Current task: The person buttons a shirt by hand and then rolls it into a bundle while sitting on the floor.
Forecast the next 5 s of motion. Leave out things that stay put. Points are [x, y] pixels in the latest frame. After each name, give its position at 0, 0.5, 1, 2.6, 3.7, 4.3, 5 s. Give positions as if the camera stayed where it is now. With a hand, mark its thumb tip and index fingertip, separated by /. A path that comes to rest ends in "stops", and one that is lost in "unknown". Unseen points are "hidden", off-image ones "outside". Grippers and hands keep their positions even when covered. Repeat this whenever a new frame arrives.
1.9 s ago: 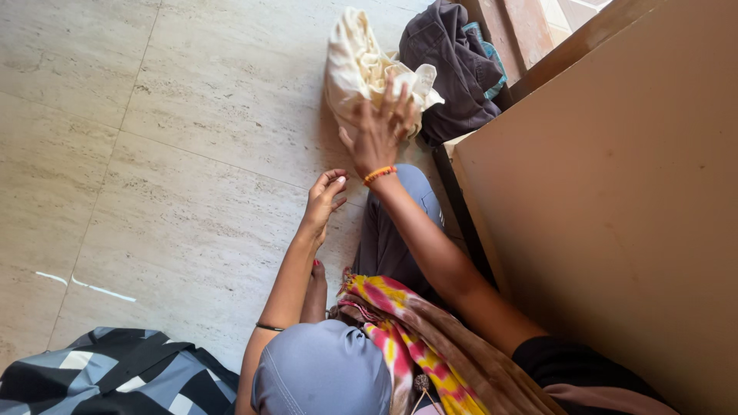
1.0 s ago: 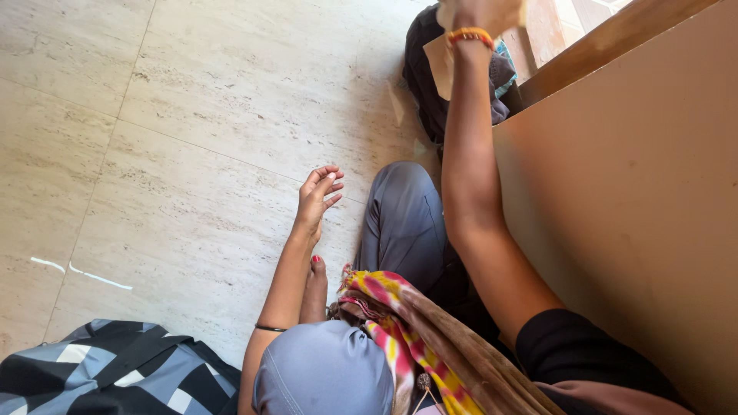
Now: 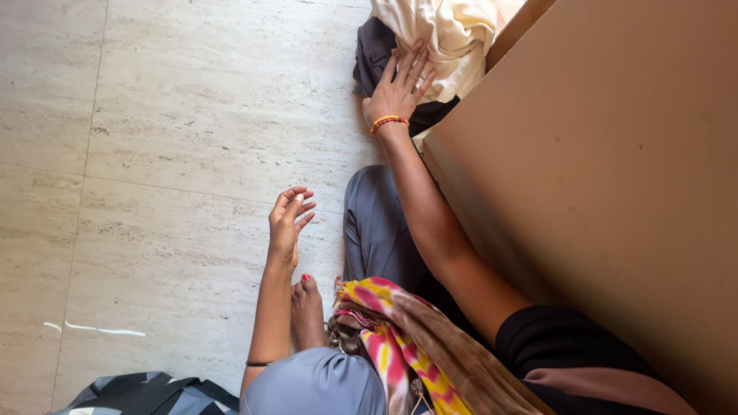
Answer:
cream collared button-up shirt: hidden hidden outside outside [210, 235] [198, 244] [207, 247]
left hand: [300, 197]/[306, 191] [238, 220]/[244, 212] outside outside [216, 280]/[187, 282] [254, 258]/[204, 260] [292, 255]/[267, 236]
right hand: [372, 100]/[400, 49] [327, 140]/[342, 93] [261, 265]/[237, 255] outside [257, 229]/[249, 230] [257, 229]/[265, 203] [288, 200]/[276, 203]

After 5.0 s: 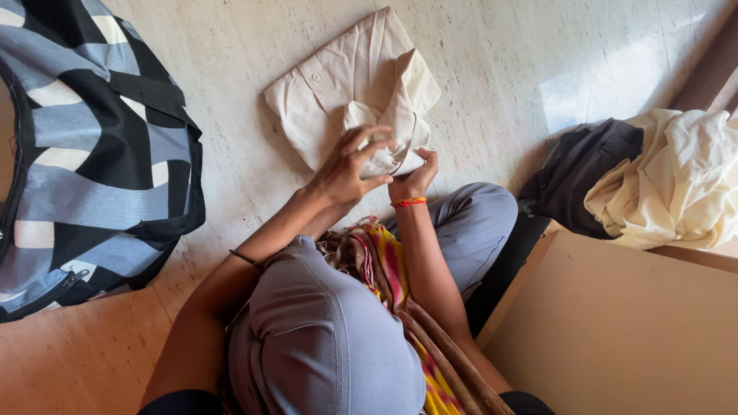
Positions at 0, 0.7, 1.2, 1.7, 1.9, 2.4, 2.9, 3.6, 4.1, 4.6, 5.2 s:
cream collared button-up shirt: [355, 98] [365, 87] [498, 210] [420, 58] [378, 50] [343, 70] [332, 72] [327, 70] [337, 89] [343, 86] [346, 95]
left hand: [387, 187]/[396, 153] [397, 136]/[416, 111] [463, 325]/[515, 358] [238, 23]/outside [229, 28]/[195, 14] [355, 132]/[364, 98] [386, 170]/[392, 157] [385, 154]/[386, 166] [382, 157]/[383, 163] [384, 161]/[389, 166] [380, 155]/[381, 163]
right hand: [423, 150]/[409, 138] [421, 148]/[421, 140] [380, 150]/[388, 142] [387, 34]/outside [389, 110]/[409, 61] [384, 153]/[379, 141] [401, 152]/[407, 140] [383, 163]/[388, 158] [389, 161]/[390, 164] [393, 162]/[393, 162] [393, 155]/[394, 156]

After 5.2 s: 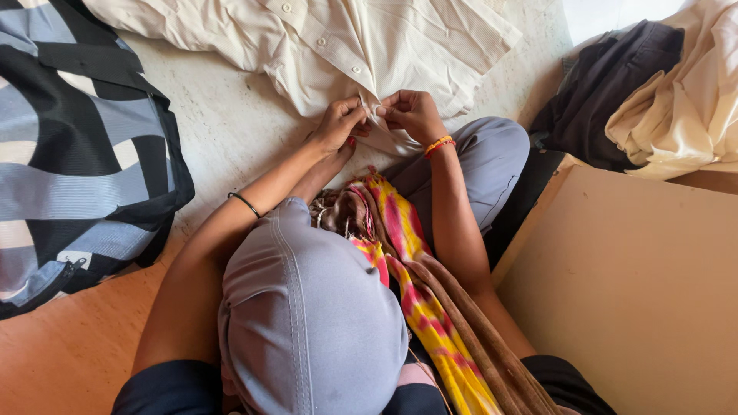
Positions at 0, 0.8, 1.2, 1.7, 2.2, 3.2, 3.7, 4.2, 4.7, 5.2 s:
cream collared button-up shirt: [323, 40] [336, 51] [346, 61] [349, 62] [350, 65] [349, 67] [341, 55] [338, 49] [298, 3] [307, 3]
left hand: [368, 108]/[371, 117] [365, 105]/[366, 114] [364, 104]/[367, 113] [364, 101]/[366, 110] [367, 105]/[363, 116] [374, 89]/[377, 91] [370, 91]/[377, 89] [373, 69]/[369, 78] [376, 74]/[363, 57] [390, 54]/[382, 45]
right hand: [382, 107]/[384, 108] [370, 107]/[377, 105] [369, 102]/[377, 99] [371, 97]/[375, 98] [372, 101]/[374, 102] [380, 86]/[380, 82] [378, 84]/[385, 81] [413, 50]/[398, 34] [384, 60]/[381, 49] [394, 42]/[397, 38]

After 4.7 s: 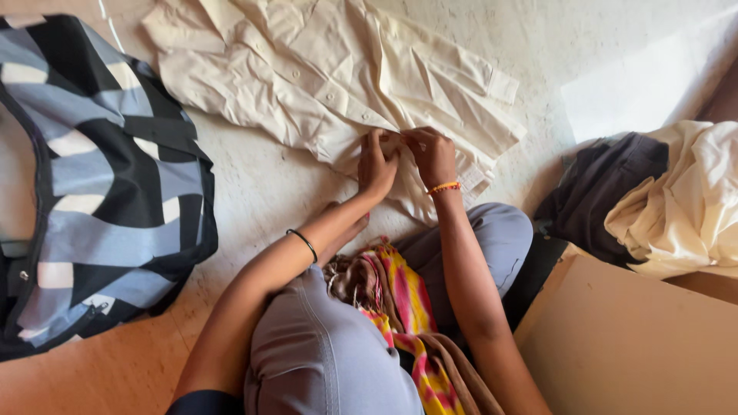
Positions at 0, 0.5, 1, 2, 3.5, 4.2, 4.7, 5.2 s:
cream collared button-up shirt: [334, 90] [343, 91] [346, 87] [338, 83] [340, 92] [346, 94] [349, 98] [351, 97]
left hand: [398, 148]/[387, 134] [412, 135]/[405, 127] [407, 137]/[403, 128] [394, 137]/[391, 142] [391, 143]/[385, 142] [389, 139]/[385, 140] [385, 149]/[389, 141] [372, 155]/[386, 145]
right hand: [406, 140]/[404, 131] [416, 126]/[419, 122] [409, 130]/[412, 126] [400, 143]/[400, 135] [396, 150]/[398, 139] [393, 140]/[397, 136] stops

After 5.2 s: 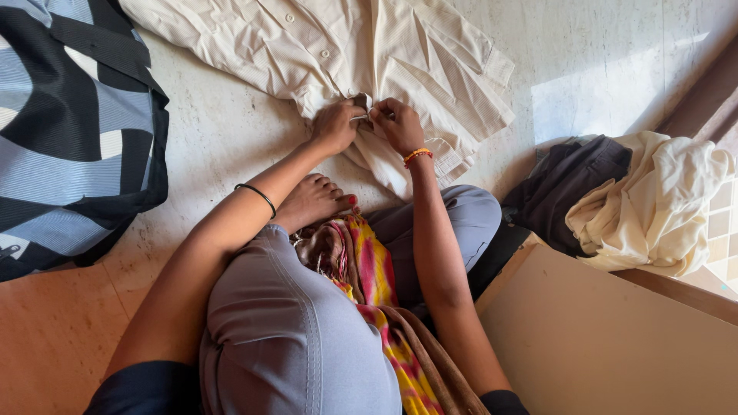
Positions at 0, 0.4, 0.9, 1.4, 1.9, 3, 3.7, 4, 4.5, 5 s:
left hand: [348, 125]/[364, 116] [345, 125]/[363, 114] [347, 123]/[363, 112] [357, 122]/[365, 116] [361, 102]/[356, 115] [355, 129]/[356, 116] [357, 120]/[354, 103] [357, 121]/[353, 116] [357, 117]/[355, 118] [348, 135]/[351, 128]
right hand: [373, 110]/[377, 112] [374, 109]/[378, 112] [374, 106]/[378, 109] [386, 108]/[386, 103] [400, 119]/[399, 115] [366, 120]/[369, 114] [366, 119]/[371, 112] [365, 117]/[369, 113] [369, 114]/[372, 116] [369, 120]/[370, 121]

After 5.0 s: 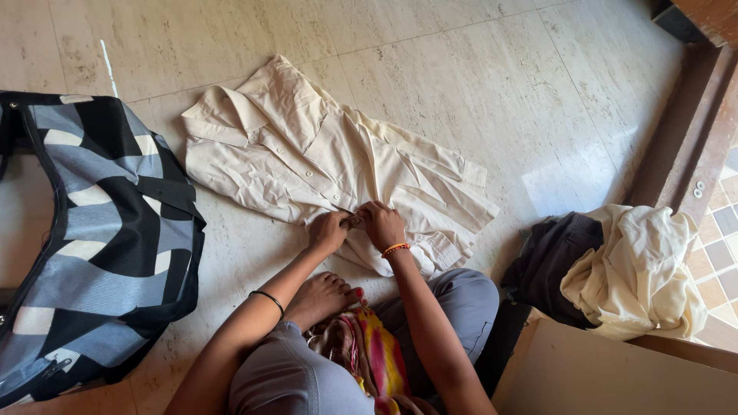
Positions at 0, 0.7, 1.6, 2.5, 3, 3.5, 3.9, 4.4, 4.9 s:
left hand: [346, 225]/[349, 219] [346, 215]/[350, 209] [349, 214]/[346, 214] [349, 199]/[334, 184] [348, 200]/[335, 182] [342, 206]/[342, 204] [346, 208]/[343, 208] [344, 217]/[345, 207] [347, 208]/[345, 207]
right hand: [362, 211]/[363, 212] [362, 203]/[361, 203] [354, 211]/[362, 209] [370, 194]/[365, 189] [374, 198]/[373, 200] [351, 209]/[351, 200] [356, 203]/[356, 202] stops

